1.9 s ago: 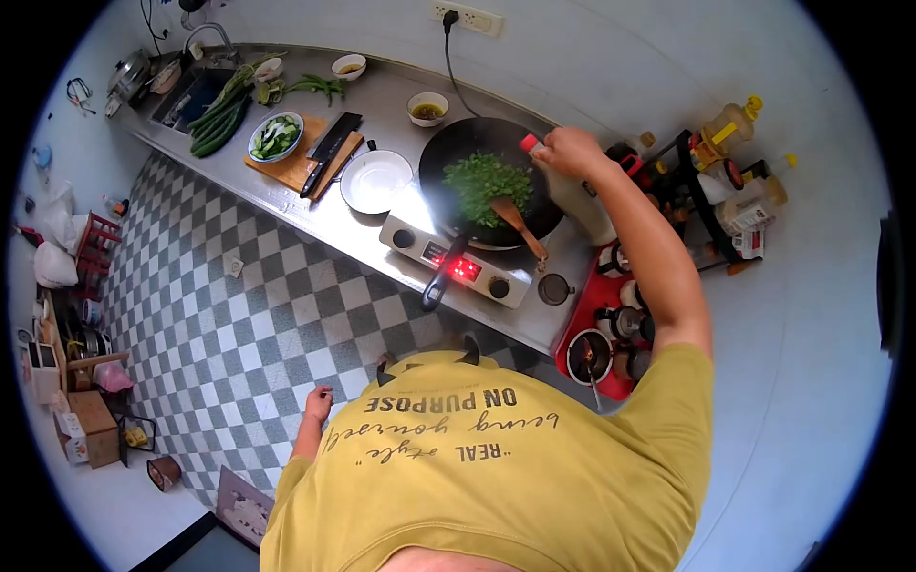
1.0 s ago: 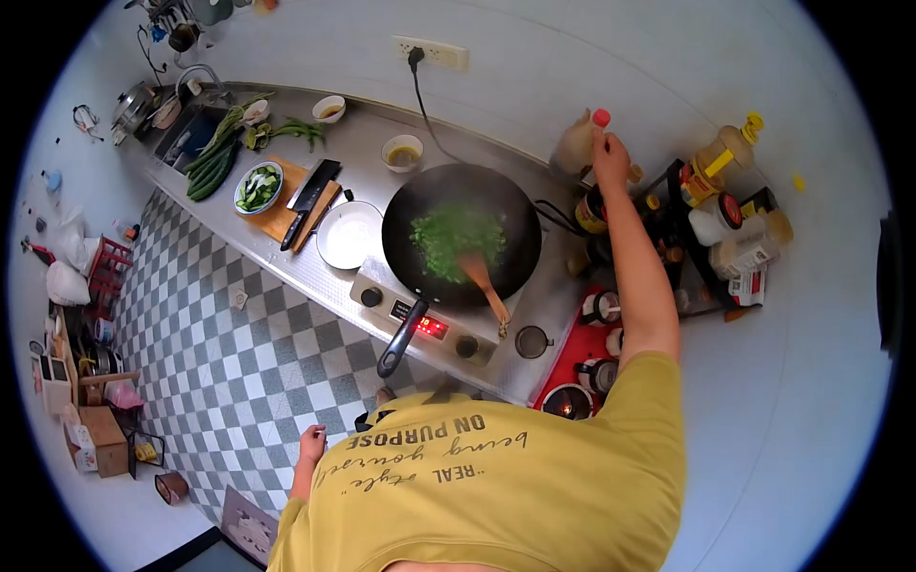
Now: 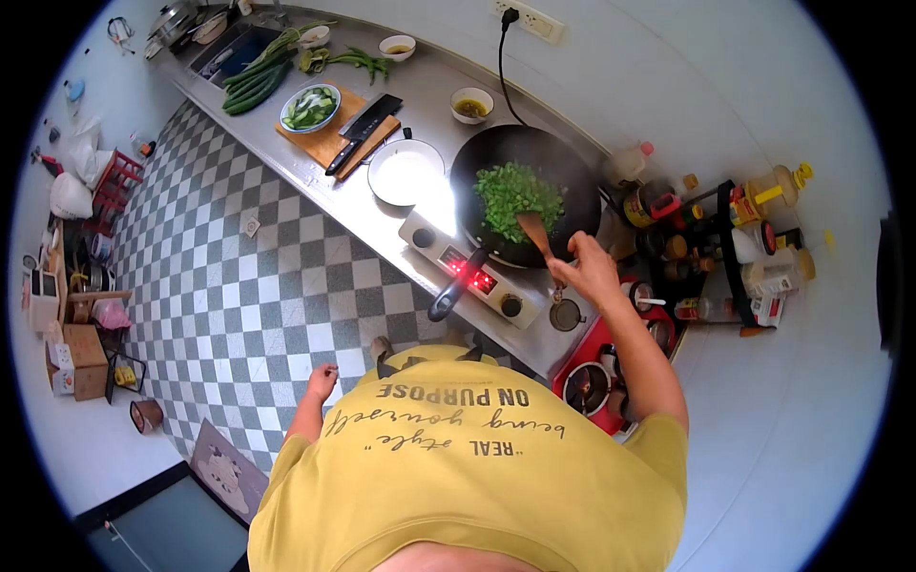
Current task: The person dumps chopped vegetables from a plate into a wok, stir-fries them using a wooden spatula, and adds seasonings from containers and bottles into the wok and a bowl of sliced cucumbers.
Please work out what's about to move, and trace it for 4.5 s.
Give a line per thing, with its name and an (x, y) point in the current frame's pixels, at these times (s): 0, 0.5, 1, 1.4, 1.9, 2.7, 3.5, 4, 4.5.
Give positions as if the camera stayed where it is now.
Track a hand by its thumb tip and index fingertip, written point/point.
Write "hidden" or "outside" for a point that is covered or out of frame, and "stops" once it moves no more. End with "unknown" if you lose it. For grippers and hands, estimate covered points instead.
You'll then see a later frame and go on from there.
wooden spatula: (540, 239) (558, 239) (532, 195) (531, 194) (512, 215) (521, 203) (563, 196) (546, 169) (554, 199)
left hand: (334, 374)/(335, 369) (315, 359)/(319, 354) (303, 386)/(305, 380) (310, 394)/(312, 389) (309, 373)/(311, 368) (309, 381)/(311, 377) (314, 384)/(317, 379) (315, 390)/(318, 384) (319, 381)/(322, 376)
right hand: (560, 260)/(577, 248) (583, 259)/(581, 247) (552, 205)/(551, 199) (545, 204)/(546, 199) (531, 228)/(531, 221) (542, 210)/(539, 201) (595, 200)/(590, 193) (566, 178)/(564, 171) (575, 203)/(573, 195)

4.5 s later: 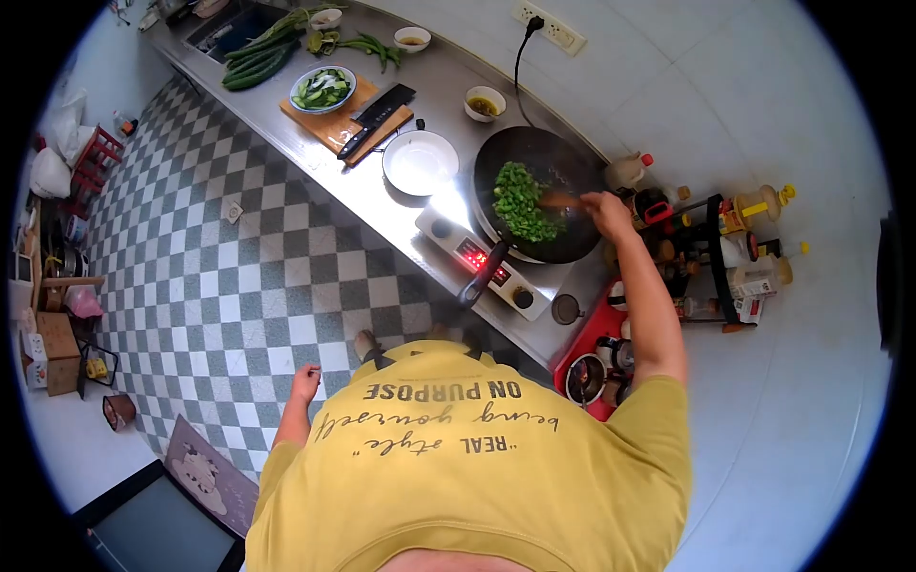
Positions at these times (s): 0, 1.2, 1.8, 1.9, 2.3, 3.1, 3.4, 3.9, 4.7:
wooden spatula: (565, 200) (576, 233) (541, 210) (573, 218) (543, 196) (540, 175) (557, 195) (562, 207) (578, 212)
right hand: (589, 206)/(586, 198) (595, 237)/(590, 229) (569, 219)/(564, 211) (595, 227)/(589, 218) (568, 204)/(565, 197) (562, 195)/(558, 185) (578, 207)/(575, 201) (580, 220)/(579, 214) (591, 229)/(590, 223)

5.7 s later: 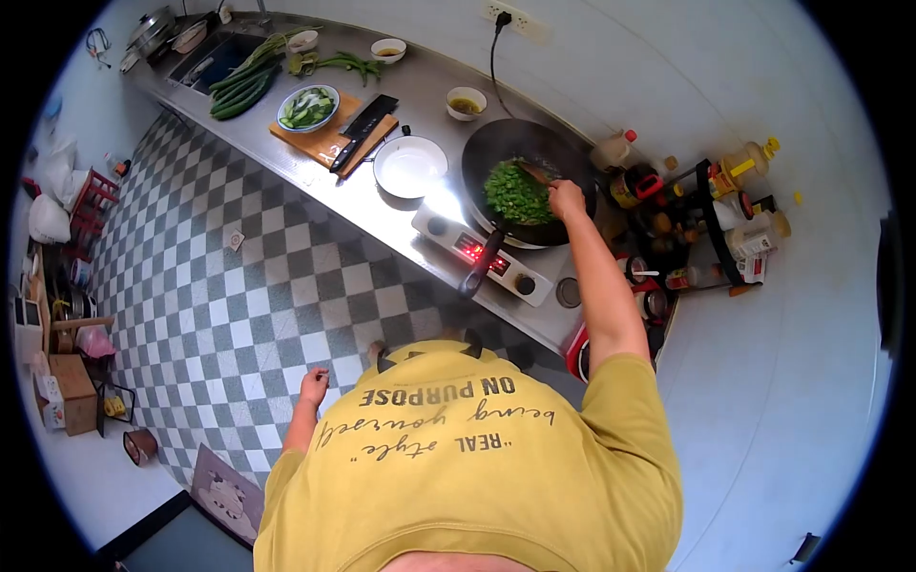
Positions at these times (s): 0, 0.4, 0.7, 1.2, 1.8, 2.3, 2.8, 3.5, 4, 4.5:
wooden spatula: (538, 174) (532, 190) (531, 181) (523, 177) (540, 170) (519, 190) (530, 213) (564, 209) (566, 216) (550, 203)
right hand: (551, 187)/(552, 186) (550, 200)/(549, 198) (546, 192)/(545, 190) (544, 188)/(542, 185) (551, 182)/(550, 177) (544, 204)/(539, 193) (554, 226)/(551, 216) (581, 228)/(581, 221) (582, 230)/(583, 226) (566, 218)/(568, 212)

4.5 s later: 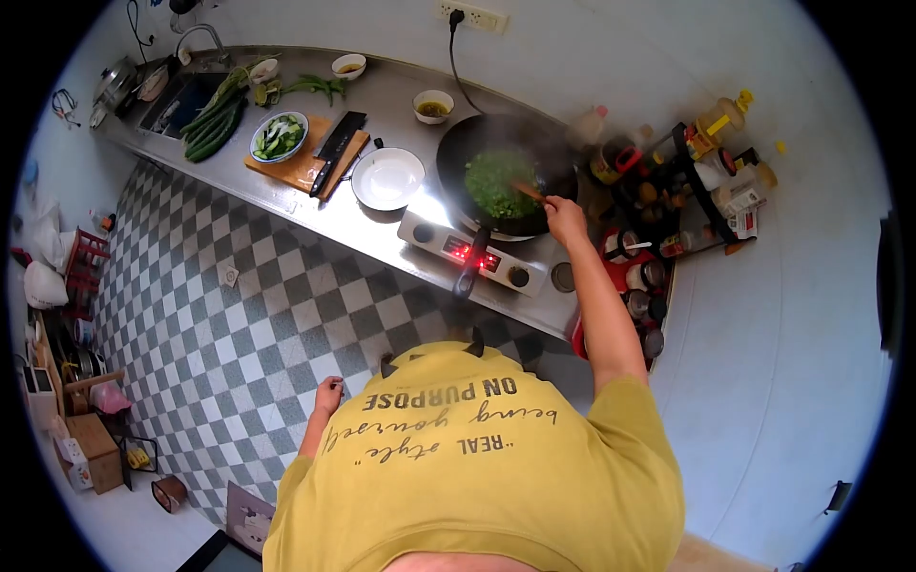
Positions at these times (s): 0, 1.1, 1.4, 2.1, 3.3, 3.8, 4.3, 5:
translucent plastic jug with red cap: (587, 127) (587, 127) (587, 127) (587, 127) (587, 127) (587, 127) (587, 127) (608, 96)
wooden spatula: (531, 192) (538, 217) (548, 227) stops
blue-rimmed bowl of sliced cucumbers: (279, 137) (279, 137) (279, 137) (279, 137) (281, 139) (274, 153) (281, 248) (313, 253)
left hand: (339, 385)/(341, 379) (316, 408)/(318, 403) (314, 396)/(315, 392) (249, 373)/(251, 370) (287, 157)/(293, 149) (277, 177)/(279, 169) (291, 285)/(282, 268) (315, 298)/(313, 280)
right hand: (548, 205)/(550, 198) (553, 245)/(562, 226) (501, 245)/(506, 225) (255, 253)/(245, 242) (497, 401)/(500, 391) (644, 269)/(646, 262) (592, 138)/(599, 135) (630, 81)/(627, 86)

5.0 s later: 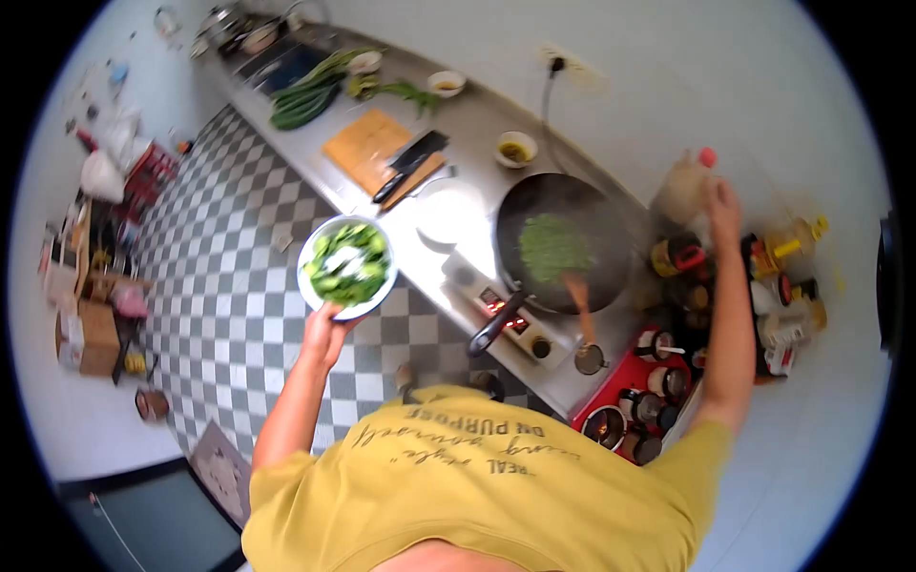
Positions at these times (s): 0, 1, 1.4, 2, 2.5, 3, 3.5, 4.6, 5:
translucent plastic jug with red cap: (683, 193) (410, 301) (415, 296) (431, 301) (450, 304) (452, 322) (447, 320) (483, 345) (653, 244)
blue-rimmed bowl of sliced cucumbers: (348, 266) (337, 283) (336, 282) (349, 282) (370, 280) (369, 280) (364, 281) (400, 288) (469, 264)
left hand: (338, 307)/(343, 289) (334, 312)/(353, 300) (332, 309)/(350, 299) (342, 308)/(361, 296) (359, 304)/(378, 293) (359, 304)/(378, 294) (355, 306)/(374, 293) (381, 305)/(403, 297) (425, 287)/(447, 280)
right hand: (709, 181)/(705, 186) (365, 264)/(385, 256) (364, 258)/(385, 250) (382, 259)/(404, 251) (402, 258)/(419, 248) (400, 274)/(416, 265) (392, 272)/(419, 263) (428, 285)/(455, 279) (690, 192)/(691, 211)

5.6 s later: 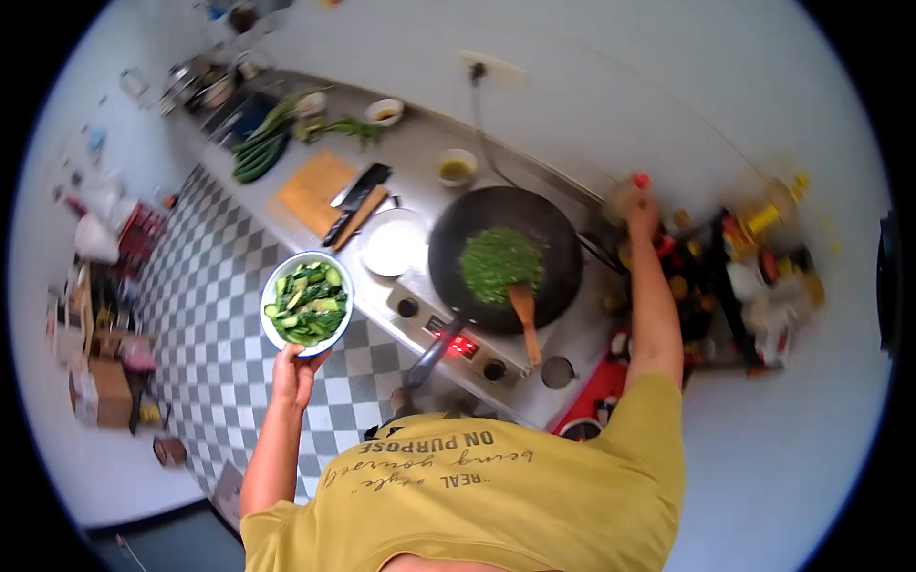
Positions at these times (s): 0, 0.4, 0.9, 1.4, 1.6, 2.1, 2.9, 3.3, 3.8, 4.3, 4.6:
blue-rimmed bowl of sliced cucumbers: (306, 302) (291, 295) (294, 216) (309, 192) stops
clear seasoning bottle with tan cap: (703, 350) (703, 350) (703, 350) (703, 350) (703, 350) (703, 350) (703, 350) (706, 352) (698, 349) (593, 344) (266, 332)
left hand: (301, 346)/(306, 326) (295, 331)/(298, 315) (297, 241)/(301, 234) (306, 211)/(312, 206) (300, 207)/(308, 210) (314, 370)/(320, 358) (358, 400)/(362, 393) (353, 406)/(357, 398) (349, 421)/(350, 413) (320, 331)/(326, 320) (214, 319)/(215, 291)
right hand: (636, 193)/(639, 196) (628, 203)/(631, 206) (653, 290)/(660, 279) (639, 434)/(643, 427) (642, 418)/(645, 411) (670, 351)/(678, 346) (690, 352)/(700, 349) (724, 340)/(732, 346) (705, 340)/(721, 344) (592, 346)/(639, 315) (253, 319)/(241, 289)

